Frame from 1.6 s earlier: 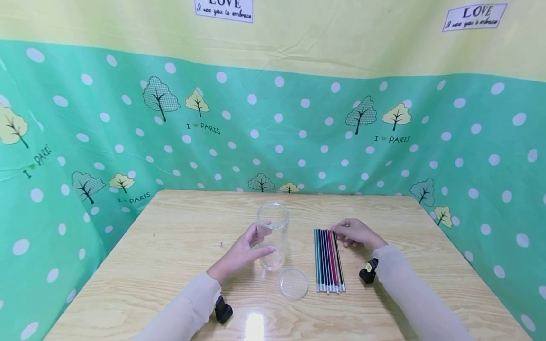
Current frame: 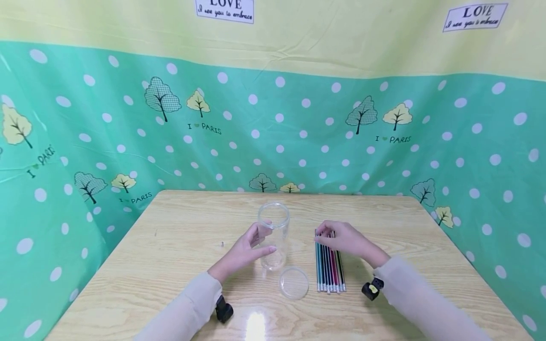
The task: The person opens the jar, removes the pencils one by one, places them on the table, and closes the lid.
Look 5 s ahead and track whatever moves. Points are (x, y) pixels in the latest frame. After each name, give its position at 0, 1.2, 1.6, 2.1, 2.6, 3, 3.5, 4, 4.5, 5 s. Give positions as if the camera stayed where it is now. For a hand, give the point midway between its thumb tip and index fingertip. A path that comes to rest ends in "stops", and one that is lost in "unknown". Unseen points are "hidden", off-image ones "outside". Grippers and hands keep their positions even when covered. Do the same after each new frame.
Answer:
clear round plastic jar lid: (294, 283) (294, 284) (294, 283) (296, 279) (300, 256) (297, 239) (286, 217) (275, 212) stops
right hand: (313, 239) (287, 286) (287, 286) (289, 278) (292, 256) (291, 240) (280, 220) (270, 214) stops

